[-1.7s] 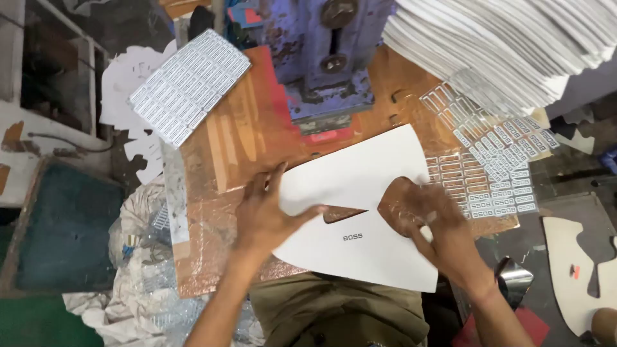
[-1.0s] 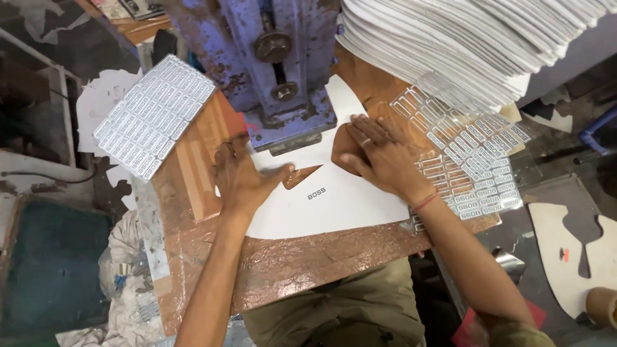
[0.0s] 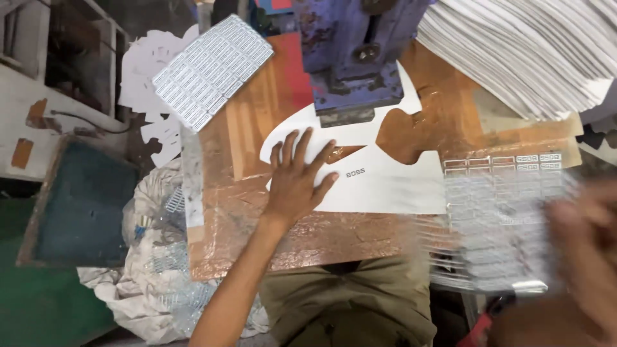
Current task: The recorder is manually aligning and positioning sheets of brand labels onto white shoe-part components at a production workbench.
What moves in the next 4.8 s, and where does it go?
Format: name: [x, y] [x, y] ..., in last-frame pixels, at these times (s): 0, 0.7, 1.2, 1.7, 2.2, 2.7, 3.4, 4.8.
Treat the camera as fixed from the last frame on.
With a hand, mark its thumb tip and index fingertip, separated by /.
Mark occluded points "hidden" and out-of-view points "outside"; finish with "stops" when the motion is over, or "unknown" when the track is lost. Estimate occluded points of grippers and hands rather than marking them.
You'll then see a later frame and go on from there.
white shoe upper panel: [352, 154] [352, 154] [352, 154] [352, 154] [352, 154] [352, 154] [352, 154] [240, 228]
clear BOSS label sheet: [492, 231] [334, 107] [327, 106] [330, 107] [335, 111] [348, 103] [348, 103] [209, 176]
left hand: [337, 172]/[333, 140] [337, 173]/[310, 133] [336, 169]/[314, 128] [336, 172]/[313, 129] [336, 174]/[315, 134] [286, 200]/[273, 179] [279, 195]/[262, 170] [212, 198]/[154, 174]
right hand: [523, 200]/[525, 197] [389, 102]/[396, 110] [400, 103]/[392, 85] [398, 105]/[392, 87] [397, 110]/[395, 108] [417, 201]/[418, 194] [490, 184]/[499, 171] [609, 140]/outside

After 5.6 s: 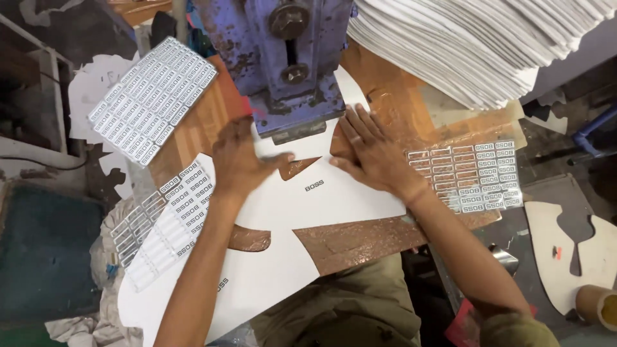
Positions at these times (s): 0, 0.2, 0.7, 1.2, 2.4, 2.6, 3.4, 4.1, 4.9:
white shoe upper panel: [210, 262] [210, 262] [210, 262] [210, 262] [210, 262] [210, 262] [268, 273] [306, 228] [45, 137]
clear BOSS label sheet: [166, 222] [166, 222] [166, 222] [166, 222] [166, 222] [166, 222] [238, 254] [345, 290] [463, 183]
clear BOSS label sheet: [463, 177] [463, 177] [515, 191] [303, 156] [294, 136] [294, 137] [292, 136] [292, 136] [294, 141]
left hand: [288, 155]/[250, 115] [295, 162]/[258, 123] [297, 195]/[286, 163] [293, 193]/[284, 160] [292, 190]/[270, 156] [292, 190]/[269, 156] [221, 261]/[211, 251] [282, 219]/[268, 186] [266, 161]/[222, 128]
right hand: [333, 161]/[345, 117] [346, 158]/[357, 121] [554, 200]/[555, 204] [349, 152]/[347, 136] [337, 129]/[338, 110] [337, 132]/[338, 113] [313, 276]/[315, 214] [384, 266]/[380, 249] [544, 146]/[582, 118]

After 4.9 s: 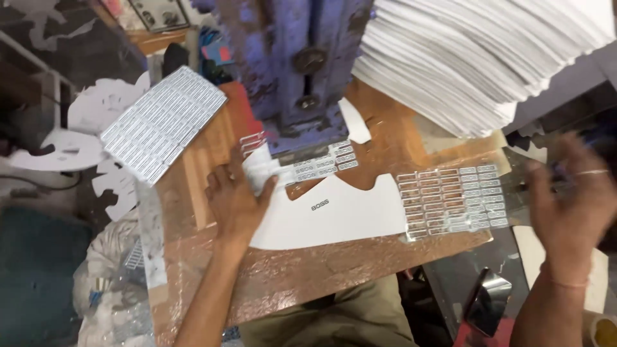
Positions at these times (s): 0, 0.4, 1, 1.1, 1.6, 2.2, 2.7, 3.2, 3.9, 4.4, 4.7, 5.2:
white shoe upper panel: [313, 188] [251, 238] [204, 279] [204, 279] [204, 279] [204, 279] [204, 279] [204, 279] [204, 279] [204, 279] [211, 320] [302, 252]
white shoe upper panel: hidden hidden [323, 233] [328, 233] [336, 186] [298, 190] stops
clear BOSS label sheet: [451, 200] [451, 200] [451, 200] [451, 200] [451, 200] [496, 213] [290, 192] [287, 192] [288, 191] [276, 192] stops
clear BOSS label sheet: [299, 159] [225, 205] [175, 250] [175, 250] [175, 250] [175, 250] [175, 250] [175, 250] [175, 250] [175, 250] [177, 301] [277, 245]
left hand: [270, 178]/[231, 146] [194, 232]/[159, 211] [284, 222]/[278, 200] [314, 234]/[283, 195] [298, 179]/[262, 145] [296, 209]/[280, 176] [305, 228]/[270, 176] [301, 217]/[271, 176] [305, 221]/[273, 176] [199, 237]/[151, 207] [160, 318]/[144, 284] [279, 210]/[274, 221]

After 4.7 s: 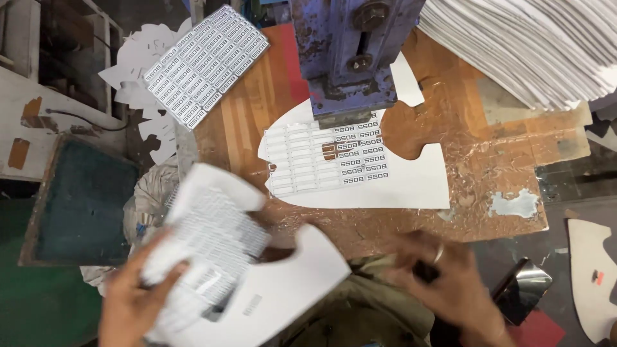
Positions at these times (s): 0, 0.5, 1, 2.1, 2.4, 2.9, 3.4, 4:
white shoe upper panel: [236, 275] [331, 220] [273, 247] hidden hidden hidden hidden hidden
white shoe upper panel: [351, 151] [351, 151] [351, 151] [270, 207] [237, 230] [226, 233] stops
white shoe upper panel: hidden hidden hidden hidden hidden [382, 200] [385, 155] [345, 157]
clear BOSS label sheet: [326, 155] [326, 155] [326, 155] [248, 221] [221, 248] [204, 249] stops
clear BOSS label sheet: [204, 255] [307, 212] [476, 193] [520, 191] [520, 191] [520, 191] [520, 191] [543, 219]
left hand: [188, 265]/[175, 232] [311, 174]/[304, 185] [224, 227]/[211, 195] [217, 192]/[200, 182] [220, 195]/[203, 164] [348, 188]/[310, 139] [336, 145]/[301, 104] [330, 170]/[318, 133]
right hand: [387, 264]/[389, 229] [342, 192]/[338, 183] [488, 200]/[495, 191] unknown

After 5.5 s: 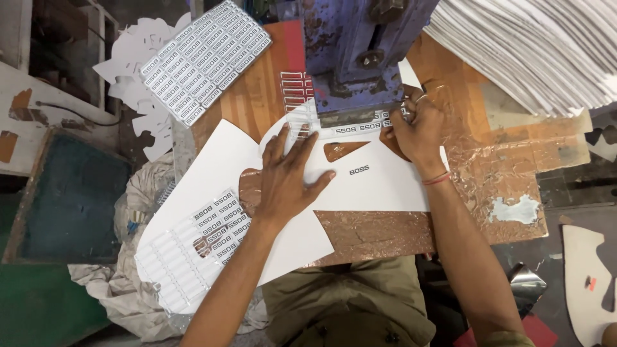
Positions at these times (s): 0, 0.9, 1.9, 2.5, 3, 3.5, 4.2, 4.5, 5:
white shoe upper panel: [224, 231] [228, 229] [340, 215] [84, 182] hidden hidden hidden hidden hidden
white shoe upper panel: [353, 151] [353, 151] [353, 151] [353, 151] [354, 153] [231, 244] stops
clear BOSS label sheet: [198, 249] [198, 249] [294, 304] [459, 186] [511, 200] [511, 200] [511, 200] [511, 200] [531, 212]
clear BOSS label sheet: [339, 111] [342, 109] [342, 109] [342, 109] [358, 105] [203, 206] [207, 200] stops
left hand: [334, 172]/[314, 132] [257, 175]/[232, 161] [313, 182]/[292, 167] [120, 239]/[129, 226] [322, 106]/[293, 79] [196, 224]/[139, 194] [343, 160]/[312, 111] [341, 146]/[312, 104] [337, 172]/[322, 137]
right hand: [396, 107]/[395, 89] [416, 127]/[424, 104] [311, 333]/[305, 325] [519, 166]/[527, 157] unknown

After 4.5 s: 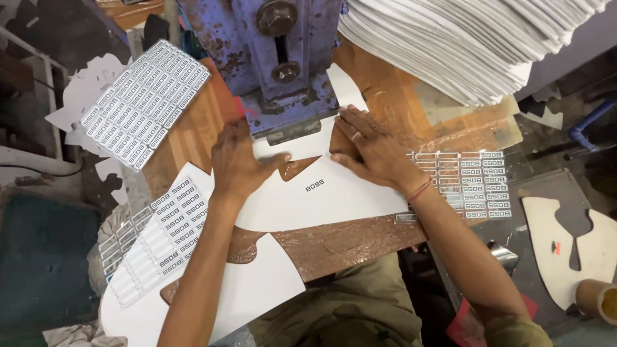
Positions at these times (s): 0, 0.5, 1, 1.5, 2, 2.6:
clear BOSS label sheet: [453, 185] [480, 191] [283, 190] [278, 167] stops
left hand: [287, 158]/[252, 122] [286, 185]/[266, 152] [298, 207]/[260, 155] [272, 188]/[252, 157] [272, 188]/[253, 157] [280, 194]/[252, 157]
right hand: [333, 156]/[340, 117] [508, 198]/[517, 207] [327, 180]/[329, 166] [318, 157]/[325, 125] stops

